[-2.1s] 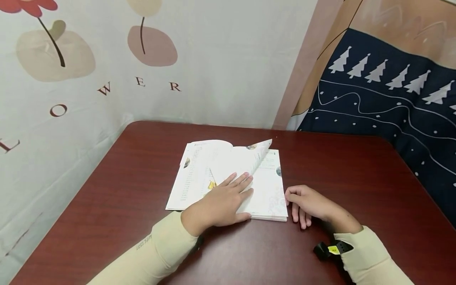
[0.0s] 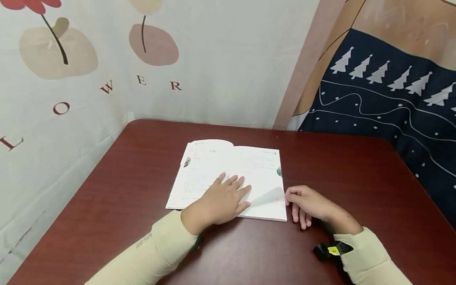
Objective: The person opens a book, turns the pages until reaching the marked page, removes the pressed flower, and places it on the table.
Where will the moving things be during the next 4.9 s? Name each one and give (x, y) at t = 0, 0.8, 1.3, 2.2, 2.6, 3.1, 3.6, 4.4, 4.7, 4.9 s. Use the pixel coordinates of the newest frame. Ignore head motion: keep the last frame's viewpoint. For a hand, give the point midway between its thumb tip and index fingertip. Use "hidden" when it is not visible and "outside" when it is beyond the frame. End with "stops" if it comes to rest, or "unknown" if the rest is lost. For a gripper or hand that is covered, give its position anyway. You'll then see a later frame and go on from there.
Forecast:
left hand: (244, 195) (249, 188) (243, 198) (241, 196) (240, 194) (238, 191) (234, 189) (234, 189) (240, 195) (244, 201)

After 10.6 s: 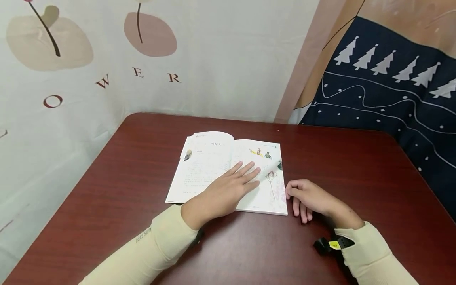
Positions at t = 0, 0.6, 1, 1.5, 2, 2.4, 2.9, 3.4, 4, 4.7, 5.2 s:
pressed pink flower sprig: (271, 178) (271, 178) (271, 178) (271, 178) (271, 178) (271, 178) (271, 178) (271, 178) (271, 178) (271, 178) (262, 177)
left hand: (242, 187) (238, 186) (233, 184) (230, 181) (237, 184) (247, 195) (245, 199) unknown
right hand: (283, 197) (283, 198) (283, 198) (283, 198) (283, 198) (283, 197) (283, 198) (282, 198) (281, 190) (272, 180) (270, 184)

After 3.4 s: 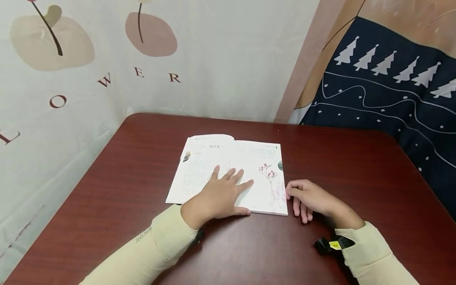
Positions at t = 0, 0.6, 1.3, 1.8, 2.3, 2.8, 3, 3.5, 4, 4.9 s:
right hand: (283, 198) (281, 190) (272, 180) (270, 184) (275, 185) (276, 184) (276, 183) (277, 181) stops

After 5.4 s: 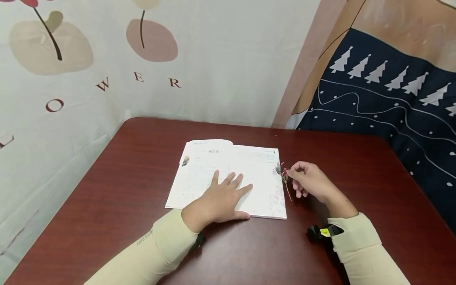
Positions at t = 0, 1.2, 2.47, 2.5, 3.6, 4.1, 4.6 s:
pressed pink flower sprig: (284, 177) (294, 178) (290, 173) stops
right hand: (282, 174) (296, 176) (281, 187) (280, 189) (277, 197) stops

